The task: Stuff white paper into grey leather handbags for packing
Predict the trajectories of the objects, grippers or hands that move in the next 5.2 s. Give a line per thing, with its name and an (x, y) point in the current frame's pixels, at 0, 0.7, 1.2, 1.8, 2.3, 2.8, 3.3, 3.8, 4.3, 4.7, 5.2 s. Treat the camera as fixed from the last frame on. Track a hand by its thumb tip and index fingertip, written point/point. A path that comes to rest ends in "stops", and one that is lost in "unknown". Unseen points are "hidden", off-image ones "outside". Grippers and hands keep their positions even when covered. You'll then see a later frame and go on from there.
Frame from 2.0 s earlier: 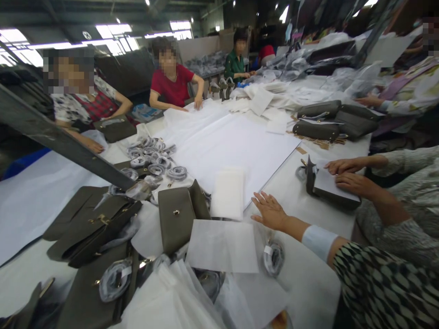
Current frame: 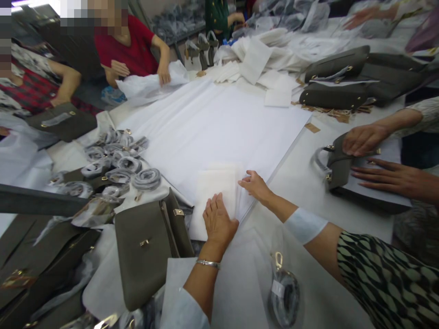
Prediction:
stack of small white foam sheets: (216, 202) (217, 195) (231, 211) (223, 285) (216, 295) (233, 281) stops
large white tissue paper sheet: (226, 139) (226, 139) (226, 139) (226, 139) (226, 139) (226, 139) (226, 139) (227, 151) (220, 151) stops
left hand: (231, 219)/(220, 194) (226, 217)/(218, 193) (221, 236)/(235, 213) (198, 312)/(226, 289) (211, 320)/(221, 305) (214, 326)/(215, 293) (211, 230)/(216, 221) (209, 243)/(211, 245) (208, 205)/(215, 210) (212, 205)/(212, 208) (216, 209)/(215, 211)
right hand: (240, 181)/(246, 171) (226, 189)/(224, 187) (262, 229)/(251, 234) (272, 227)/(265, 226) (222, 218)/(216, 207) (221, 218)/(221, 217) (222, 232)/(220, 234) (218, 218)/(219, 224) (216, 202)/(219, 202) (215, 209)/(217, 210) (217, 217)/(220, 213)

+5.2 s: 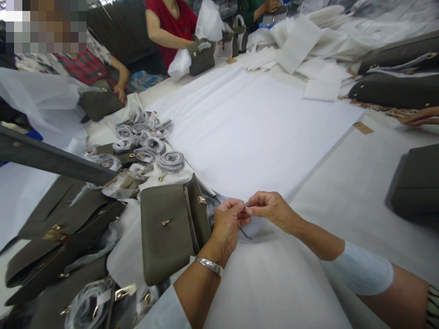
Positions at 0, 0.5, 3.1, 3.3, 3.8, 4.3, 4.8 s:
large white tissue paper sheet: (257, 139) (257, 139) (248, 134) (253, 133) (256, 133) (253, 139) (251, 157)
right hand: (247, 211)/(248, 207) (250, 204)/(252, 206) (295, 178)/(292, 177) (289, 181)/(288, 182) (280, 184)/(278, 182) (277, 195)/(283, 195) (279, 224)/(281, 221)

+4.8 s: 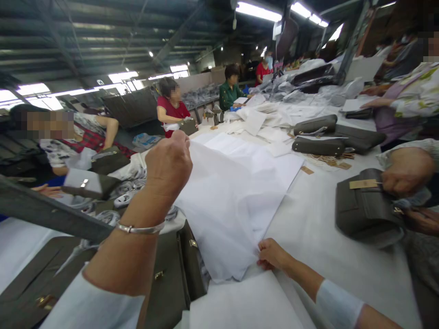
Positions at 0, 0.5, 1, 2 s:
large white tissue paper sheet: (230, 201) (229, 183) (218, 194) (222, 243)
left hand: (185, 143)/(183, 143) (176, 133)/(172, 134) (97, 136)/(102, 135) outside
right hand: (260, 259)/(261, 255) (220, 223)/(214, 205) (258, 209)/(260, 211) (267, 235)/(272, 228)

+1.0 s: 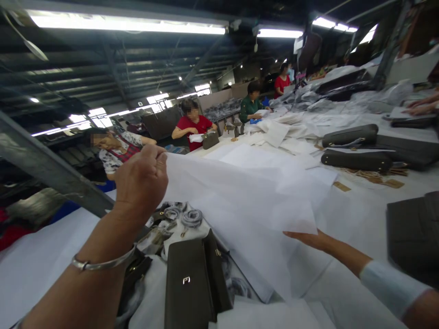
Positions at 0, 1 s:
large white tissue paper sheet: (247, 206) (255, 254)
left hand: (163, 154)/(163, 153) outside
right hand: (286, 225)/(287, 227) (300, 253)/(306, 247)

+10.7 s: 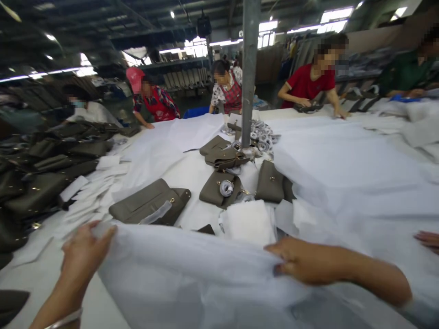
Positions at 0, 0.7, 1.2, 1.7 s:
large white tissue paper sheet: (195, 274) (176, 285) outside outside
grey leather handbag with gold clasp: (204, 230) (204, 230) (185, 280) (193, 282)
left hand: (120, 219)/(104, 220) outside outside outside
right hand: (281, 269)/(274, 271) outside outside (205, 279)/(203, 262)

